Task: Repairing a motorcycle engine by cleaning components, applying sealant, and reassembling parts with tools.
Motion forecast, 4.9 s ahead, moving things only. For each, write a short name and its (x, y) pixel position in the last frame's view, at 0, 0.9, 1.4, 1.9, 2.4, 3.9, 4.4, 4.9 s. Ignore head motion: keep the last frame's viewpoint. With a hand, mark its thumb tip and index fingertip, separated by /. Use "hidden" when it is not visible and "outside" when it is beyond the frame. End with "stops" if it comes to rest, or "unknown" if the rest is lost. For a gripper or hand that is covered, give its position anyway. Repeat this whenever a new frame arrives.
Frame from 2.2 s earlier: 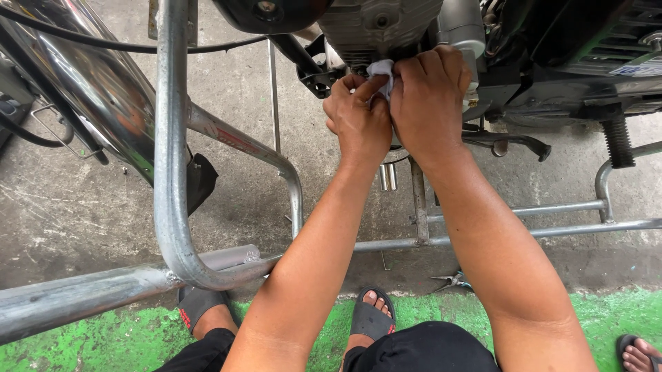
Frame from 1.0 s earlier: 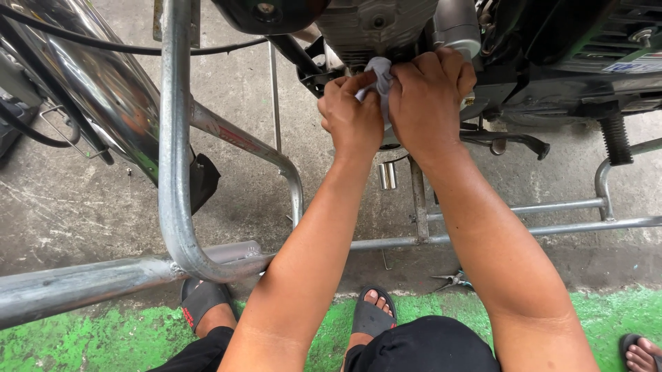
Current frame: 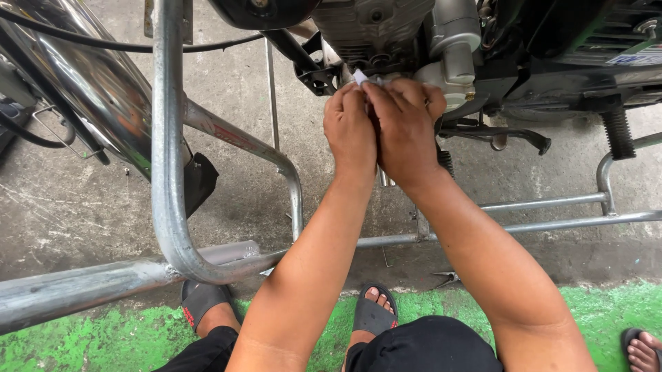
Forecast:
white cloth rag: (361, 79) (383, 107) (386, 102) (386, 101) (385, 102) (386, 101) (386, 102) (409, 144)
left hand: (360, 94)/(365, 82) (370, 72)/(370, 69) (371, 69)/(372, 67) (369, 71)/(372, 68) (370, 68)/(370, 70) (370, 68)/(370, 69) (371, 72)/(369, 70) (404, 148)/(406, 128)
right hand: (370, 107)/(363, 84) (392, 64)/(399, 66) (391, 64)/(393, 65) (391, 60)/(391, 66) (393, 60)/(396, 66) (392, 63)/(395, 68) (395, 64)/(399, 61) (414, 159)/(414, 150)

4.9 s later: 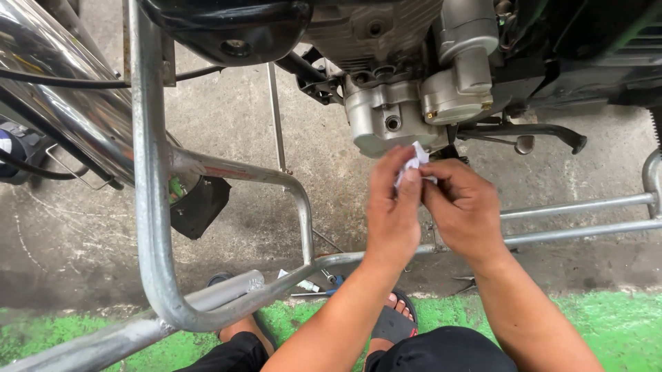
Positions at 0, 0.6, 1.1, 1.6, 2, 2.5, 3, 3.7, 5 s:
white cloth rag: (416, 164) (362, 162) hidden hidden hidden hidden hidden hidden (423, 323)
sealant tube: (299, 281) (299, 281) (299, 281) (299, 281) (288, 291) (430, 300) (467, 300) (459, 317) (410, 264)
small white tube cap: (316, 288) hidden hidden hidden hidden (459, 306) (486, 313) (547, 330) (436, 275)
left hand: (409, 171)/(412, 147) (347, 160)/(354, 156) (444, 287)/(445, 276) (340, 365)/(340, 365) outside (451, 364)/(429, 296) (489, 355)/(455, 329) outside/(491, 350) (457, 282)/(433, 266)
right hand: (422, 178)/(421, 169) (438, 124)/(444, 107) (441, 276)/(455, 291) (326, 303)/(332, 300) (317, 292)/(313, 290) (456, 307)/(453, 291) (511, 280)/(528, 315) (549, 350)/(547, 331) (408, 286)/(413, 291)

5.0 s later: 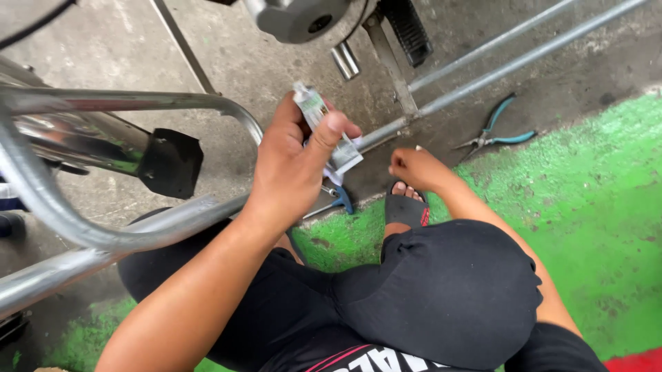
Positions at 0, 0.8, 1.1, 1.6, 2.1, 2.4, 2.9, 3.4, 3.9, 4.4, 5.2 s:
white cloth rag: (333, 173) (315, 138) (328, 140) hidden hidden hidden hidden hidden hidden hidden hidden
sealant tube: (327, 128) (279, 100) (285, 101) (299, 139) (125, 368) outside (65, 371) (120, 334) (122, 316) (125, 301) (104, 318)
thin metal pin: hidden (341, 157) (338, 160) (472, 120) hidden hidden hidden hidden (205, 302) (221, 274) (249, 180)
left hand: (341, 114)/(335, 115) (235, 60)/(273, 72) (243, 62)/(284, 72) (365, 144)/(367, 112) (304, 224)/(285, 210) (291, 297)/(279, 219) (280, 269)/(275, 202) (299, 255)/(283, 195) (300, 244)/(274, 192) (297, 239)/(271, 188) (288, 243)/(259, 187)
right hand: (390, 168)/(397, 171) (358, 165)/(362, 161) (357, 163)/(356, 168) (500, 134)/(505, 123) (375, 271)/(366, 231) (289, 257)/(317, 214) (226, 262)/(250, 233) (244, 226)/(265, 209) (248, 219)/(254, 200) (236, 215)/(246, 200) (261, 164)/(274, 136)

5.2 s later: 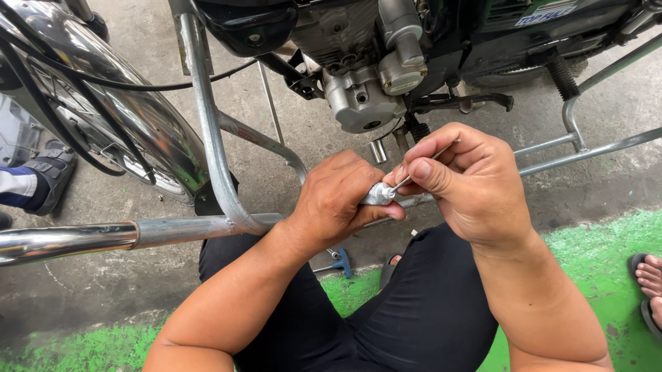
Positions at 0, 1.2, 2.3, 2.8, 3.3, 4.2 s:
sealant tube: (379, 194) (373, 188) (394, 187) (434, 176) (432, 172) (427, 179)
thin metal pin: (424, 164) (403, 182) (437, 228) (434, 230) stops
left hand: (404, 213)/(385, 187) (401, 205)/(385, 182) (406, 208)/(404, 189) (433, 194)/(434, 176) (432, 189)/(431, 172) (423, 196)/(421, 182)
right hand: (412, 166)/(415, 158) (412, 175)/(423, 167) (443, 232)/(444, 228) (453, 196)/(470, 153) (439, 178)/(444, 149) (435, 186)/(436, 156)

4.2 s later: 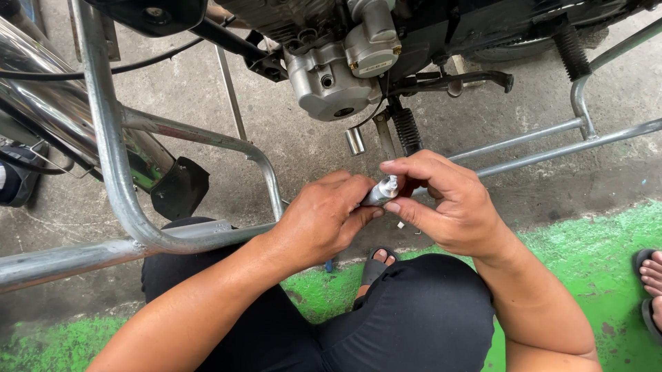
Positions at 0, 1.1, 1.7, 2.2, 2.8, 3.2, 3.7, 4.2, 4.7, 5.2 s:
white cloth rag: hidden (367, 211) (325, 130) (293, 67) (291, 63) (284, 62) (292, 58) stops
sealant tube: (381, 191) (388, 195) (441, 241) (429, 224) stops
left hand: (378, 210)/(375, 194) (391, 217)/(379, 208) (375, 158)/(370, 164) (304, 53)/(292, 49) (298, 48)/(294, 45) (296, 44)/(291, 43) (304, 39)/(298, 40) stops
right hand: (388, 202)/(388, 166) (400, 204)/(418, 181) (441, 235)/(462, 232) (376, 82)/(362, 68) (334, 54)/(333, 8) (312, 98)/(317, 19) (304, 89)/(313, 13) (297, 91)/(317, 17) (294, 92)/(317, 17) (289, 91)/(304, 17)

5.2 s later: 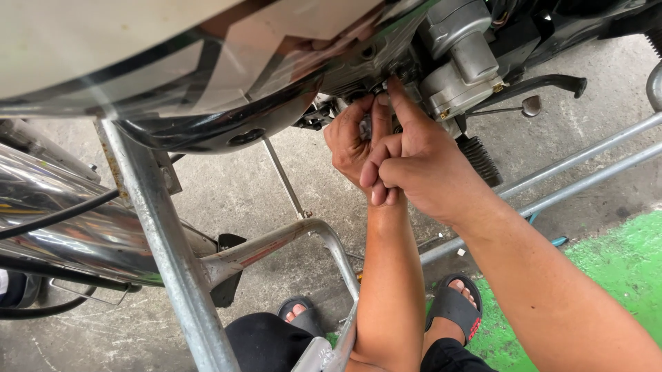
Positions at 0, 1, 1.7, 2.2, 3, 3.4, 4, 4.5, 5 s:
right hand: (390, 179)/(385, 76) (392, 146)/(385, 90) (414, 134)/(439, 63) (404, 143)/(443, 67) (409, 146)/(445, 55) (410, 144)/(444, 58) (408, 145)/(445, 55) (408, 145)/(442, 55) (402, 173)/(418, 76)

